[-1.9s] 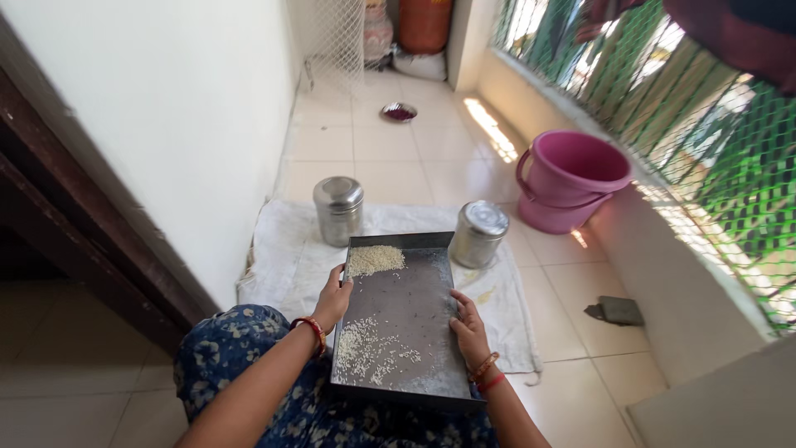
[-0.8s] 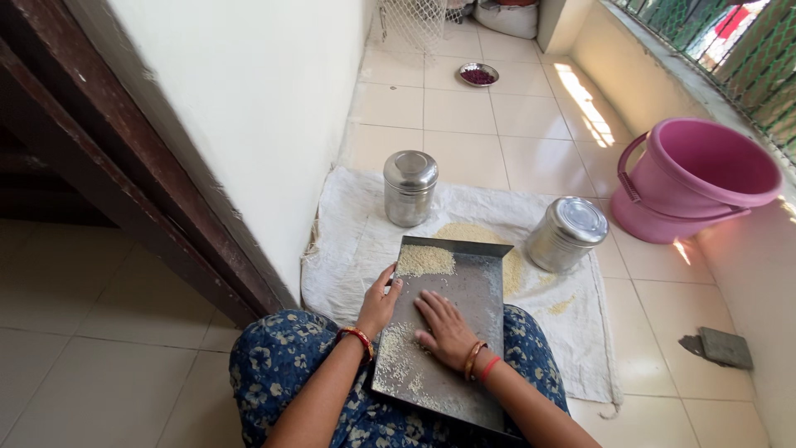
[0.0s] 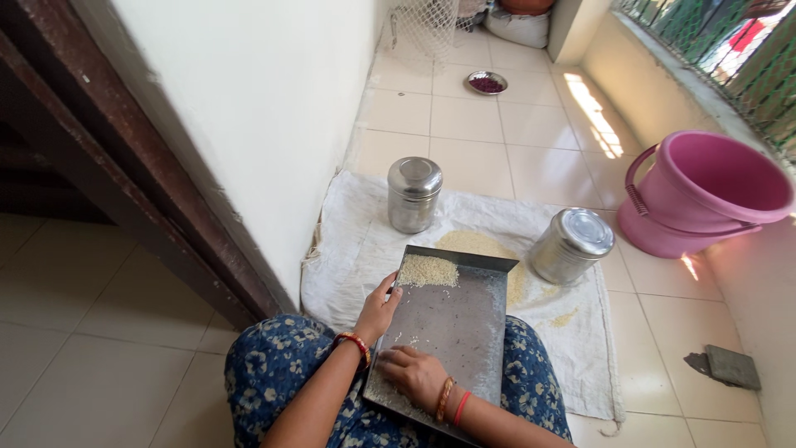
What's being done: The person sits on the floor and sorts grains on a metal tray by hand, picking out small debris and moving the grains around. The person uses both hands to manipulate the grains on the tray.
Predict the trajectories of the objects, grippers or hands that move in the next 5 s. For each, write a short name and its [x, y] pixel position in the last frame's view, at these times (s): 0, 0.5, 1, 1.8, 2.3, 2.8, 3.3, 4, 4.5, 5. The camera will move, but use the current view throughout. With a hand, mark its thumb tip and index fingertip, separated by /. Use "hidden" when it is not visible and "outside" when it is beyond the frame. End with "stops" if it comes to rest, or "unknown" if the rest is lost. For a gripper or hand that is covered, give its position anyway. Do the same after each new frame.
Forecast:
left hand: [400, 291]/[399, 274] [396, 287]/[394, 274] [396, 286]/[395, 274] [394, 289]/[394, 274] [391, 291]/[391, 278] [396, 298]/[394, 291] [398, 278]/[398, 278] [395, 273]/[397, 274] stops
right hand: [387, 379]/[378, 367] [411, 314]/[402, 314] [402, 383]/[390, 377] [405, 410]/[376, 405] [418, 402]/[416, 400] [433, 312]/[425, 303] [429, 311]/[428, 306] [410, 295]/[413, 294] [400, 298]/[404, 293] [406, 277]/[410, 276]

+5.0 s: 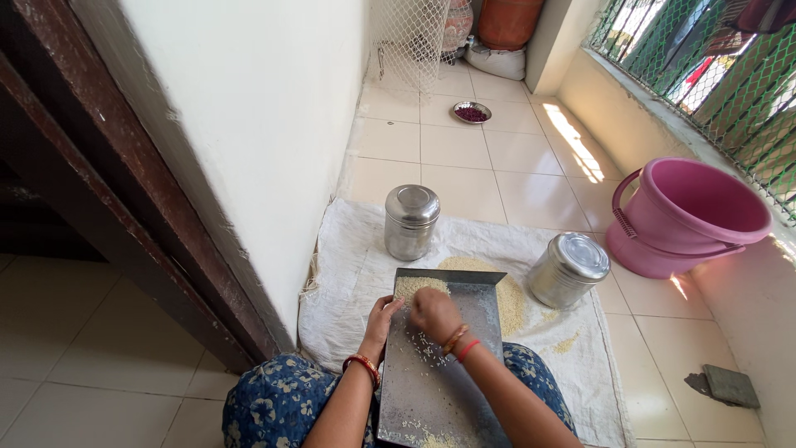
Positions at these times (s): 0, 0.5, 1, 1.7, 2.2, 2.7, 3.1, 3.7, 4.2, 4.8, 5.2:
left hand: [399, 299]/[400, 298] [395, 303]/[394, 295] [396, 300]/[394, 292] [395, 303]/[394, 292] [394, 307]/[390, 272] stops
right hand: [416, 306]/[420, 305] [456, 296]/[456, 294] [421, 314]/[425, 312] [422, 315]/[428, 313] [486, 288]/[490, 279] [431, 311]/[435, 308] [481, 288]/[482, 282] [415, 327]/[421, 325] [408, 331]/[411, 328] [402, 335]/[407, 329] [487, 285]/[485, 281]

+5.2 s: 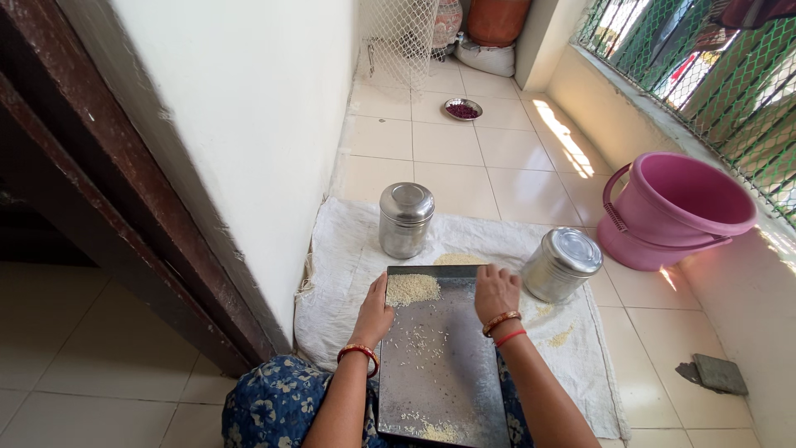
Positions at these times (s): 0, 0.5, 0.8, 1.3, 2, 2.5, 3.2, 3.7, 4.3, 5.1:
right hand: [483, 281]/[480, 277] [394, 341]/[400, 338] [405, 328]/[407, 325] [395, 344]/[401, 339] [420, 333]/[424, 333] [410, 337]/[415, 336] [408, 352]/[411, 346] [409, 354]/[415, 350] [410, 352]/[416, 349] [403, 349]/[410, 347]

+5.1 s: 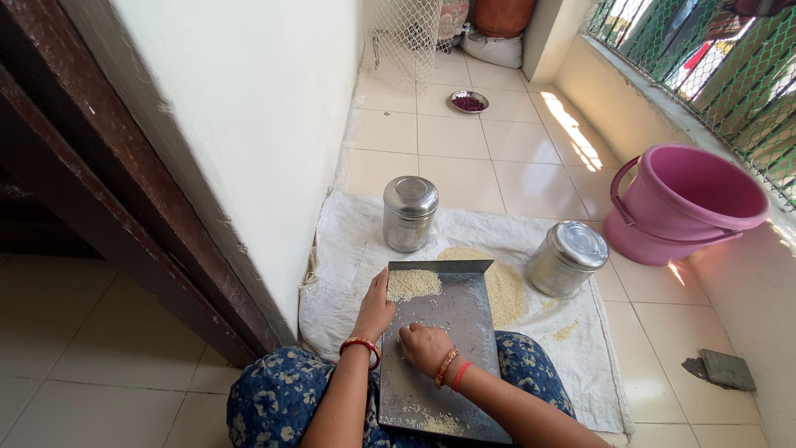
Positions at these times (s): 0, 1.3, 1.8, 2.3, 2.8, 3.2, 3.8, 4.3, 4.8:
right hand: [405, 343]/[411, 340] [402, 346]/[410, 343] [411, 343]/[414, 341] [401, 360]/[406, 354] [494, 294]/[495, 290] [423, 340]/[425, 338] [414, 342]/[419, 337] [417, 340]/[423, 336] [486, 292]/[492, 290]

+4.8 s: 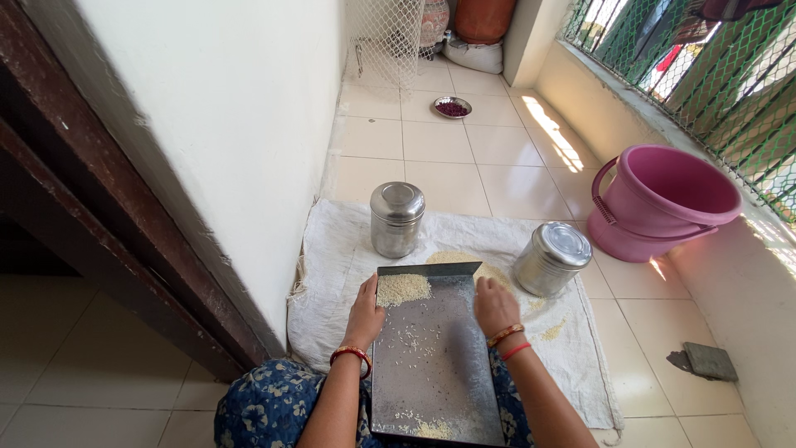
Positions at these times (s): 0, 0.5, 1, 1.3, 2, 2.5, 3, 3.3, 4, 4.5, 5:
right hand: [476, 295]/[482, 292] [419, 333]/[418, 331] [412, 328]/[415, 327] [428, 323]/[424, 318] [414, 334]/[423, 330] [480, 291]/[483, 293] [421, 322]/[426, 322] [450, 316]/[449, 314] [434, 336]/[438, 333] [489, 295]/[486, 288] [420, 334]/[412, 335]

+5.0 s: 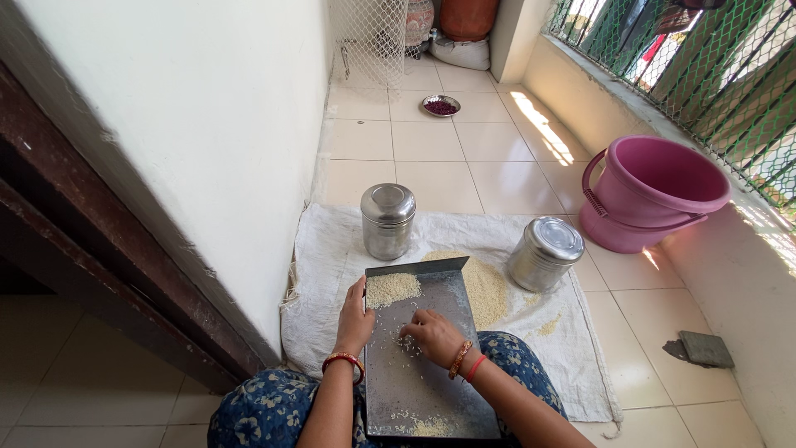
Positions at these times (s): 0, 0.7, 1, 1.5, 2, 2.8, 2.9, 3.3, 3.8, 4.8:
right hand: [415, 336]/[407, 337] [408, 342]/[412, 339] [418, 325]/[420, 322] [412, 341]/[417, 337] [412, 341]/[418, 338] [481, 302]/[480, 296] [470, 306]/[470, 300] [429, 348]/[433, 344] [428, 351]/[432, 349] [423, 357]/[427, 353]

